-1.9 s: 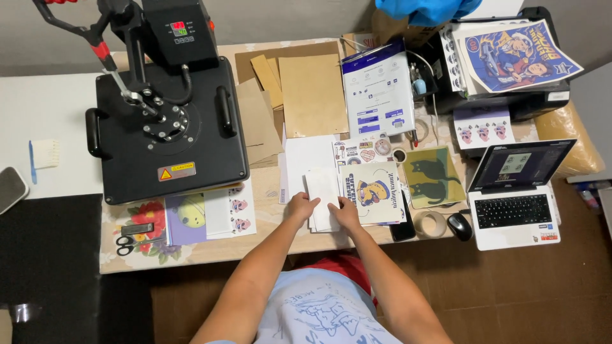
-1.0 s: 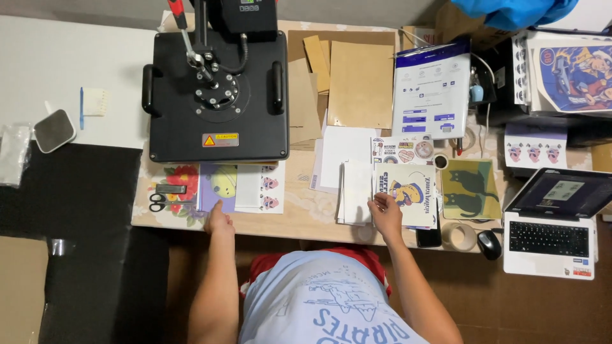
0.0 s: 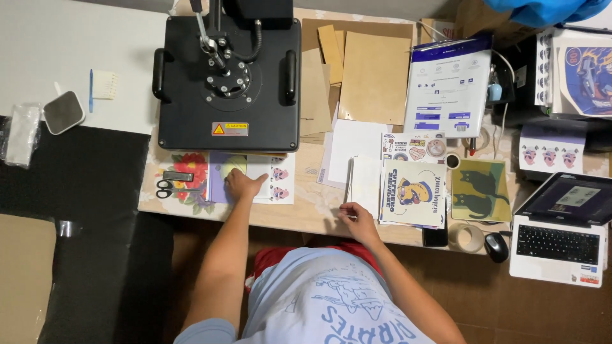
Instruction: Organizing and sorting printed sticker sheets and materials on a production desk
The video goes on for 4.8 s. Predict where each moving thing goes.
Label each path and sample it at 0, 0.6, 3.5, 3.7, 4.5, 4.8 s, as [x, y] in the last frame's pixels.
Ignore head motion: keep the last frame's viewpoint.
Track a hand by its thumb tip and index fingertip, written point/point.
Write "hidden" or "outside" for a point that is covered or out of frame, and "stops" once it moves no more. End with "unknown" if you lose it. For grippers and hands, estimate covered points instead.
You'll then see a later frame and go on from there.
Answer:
purple sheets with yellow planet and pink figures: [251, 178] [251, 178] [248, 181] [271, 200] [406, 185] [450, 162]
single narrow white paper: [258, 177] [278, 183] hidden hidden hidden hidden
left hand: [265, 172]/[238, 171] [289, 186]/[264, 183] [252, 199]/[244, 197] [276, 204]/[263, 201] [392, 167]/[400, 147] [371, 138]/[348, 117]

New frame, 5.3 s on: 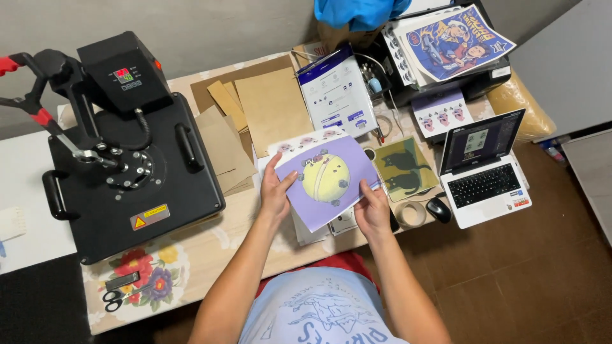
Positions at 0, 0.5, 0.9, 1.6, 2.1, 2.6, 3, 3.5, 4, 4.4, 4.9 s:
purple sheets with yellow planet and pink figures: [323, 178] [286, 120] [272, 128] [270, 116] [275, 110] stops
stack of narrow white papers: [308, 229] [308, 229] [308, 229] [308, 229] [308, 229] [308, 229] [304, 210] [302, 210] [306, 209] [309, 202] [314, 189]
left hand: [294, 170]/[278, 155] [271, 131]/[251, 100] [261, 125]/[249, 107] [256, 112]/[244, 97] [247, 119]/[228, 109] [294, 212]/[276, 208] [304, 209]/[285, 211] [306, 209]/[286, 213] [311, 209]/[292, 209] [310, 199]/[301, 195] [314, 182]/[306, 169]
right hand: [365, 177]/[364, 172] [349, 199]/[350, 194] [353, 226]/[352, 223] [353, 226]/[351, 225] [353, 229]/[351, 228] [323, 222]/[327, 215] [310, 216]/[317, 206] [311, 219]/[316, 206] [314, 219]/[318, 206] [318, 206]/[328, 189] [329, 185]/[330, 164]

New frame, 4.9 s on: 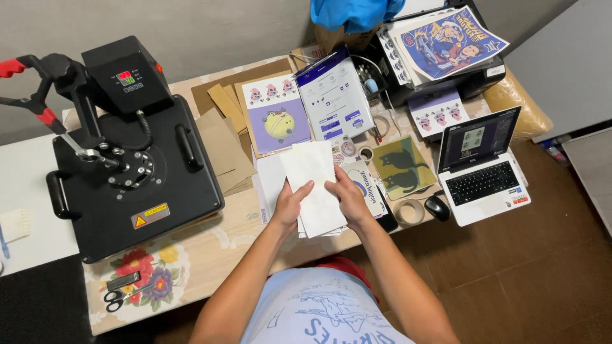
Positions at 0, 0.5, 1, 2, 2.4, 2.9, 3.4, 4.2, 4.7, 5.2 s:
stack of narrow white papers: [314, 188] [315, 193] [318, 193] [272, 141] [290, 117] [291, 115] [292, 121] stops
small stack of prints with cream dog cartoon on top: [362, 191] [362, 191] [362, 191] [362, 191] [362, 191] [362, 191] [362, 191] [362, 191] [342, 195] [350, 205]
white sheet of assorted stickers: [347, 150] [347, 150] [347, 150] [347, 150] [347, 150] [347, 150] [347, 150] [347, 150] [326, 159] [336, 166]
left hand: [313, 180]/[306, 168] [301, 180]/[302, 173] [293, 183]/[298, 176] [272, 140]/[259, 137] [286, 121]/[275, 116] [288, 121]/[279, 118] [284, 144]/[269, 139] [294, 220]/[285, 212] [312, 221]/[305, 215] [324, 208]/[324, 208]
right hand: [329, 183]/[329, 163] [332, 191]/[337, 165] [337, 190]/[339, 164] [337, 221]/[342, 213] [347, 223]/[345, 222] [354, 217]/[350, 216] [352, 223]/[352, 223] [358, 214]/[360, 216] [354, 209]/[360, 211] [366, 231]/[371, 226]

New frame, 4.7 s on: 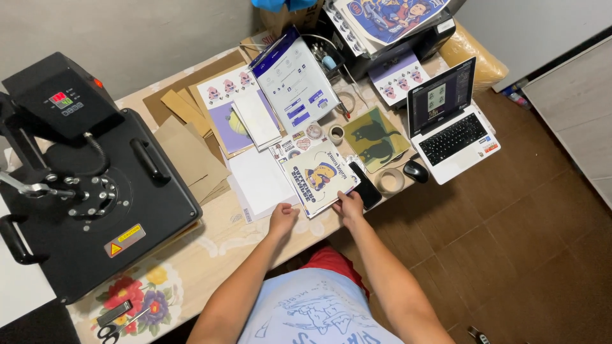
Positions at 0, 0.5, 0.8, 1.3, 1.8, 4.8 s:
small stack of prints with cream dog cartoon on top: [320, 177] [329, 185] [296, 155] [254, 117] [253, 118] [265, 131]
white sheet of assorted stickers: [297, 143] [306, 148] [271, 111] [234, 81] [233, 82] [247, 97]
left hand: [298, 209]/[289, 205] [305, 194]/[305, 194] [283, 171]/[275, 167] [241, 126]/[236, 119] [238, 144]/[220, 141] [361, 316]/[346, 297]
right hand: [337, 189]/[343, 190] [351, 208]/[355, 202] [335, 195]/[340, 183] [344, 220]/[347, 211] [350, 223]/[352, 217] unknown

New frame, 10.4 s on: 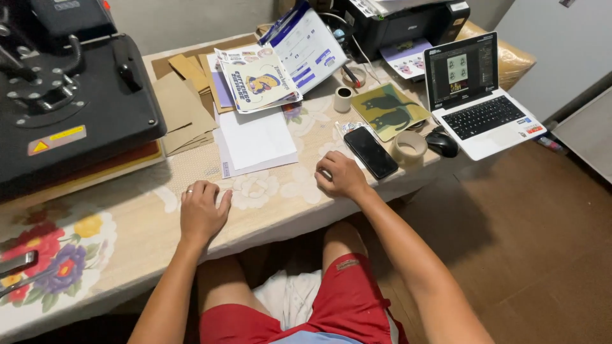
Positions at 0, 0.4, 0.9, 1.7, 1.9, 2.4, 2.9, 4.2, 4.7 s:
small stack of prints with cream dog cartoon on top: [260, 83] [260, 83] [260, 83] [260, 83] [260, 83] [260, 91] [263, 117] [256, 59] [257, 58]
white sheet of assorted stickers: [245, 56] [245, 56] [245, 56] [245, 56] [245, 56] [242, 54] [231, 95] [239, 177] [226, 194]
left hand: [230, 193]/[217, 194] [230, 195]/[218, 192] [228, 196]/[217, 191] [245, 119]/[233, 119] [239, 85]/[222, 90] [237, 103]/[234, 97] [228, 132]/[227, 134] [203, 189]/[201, 187] [188, 209]/[184, 202]
right hand: [317, 173]/[320, 170] [318, 170]/[320, 168] [316, 172]/[318, 168] [293, 106]/[300, 99] [291, 103]/[303, 92] [295, 102]/[308, 94] [287, 119]/[294, 94] [278, 88]/[278, 76] [274, 130]/[284, 116]

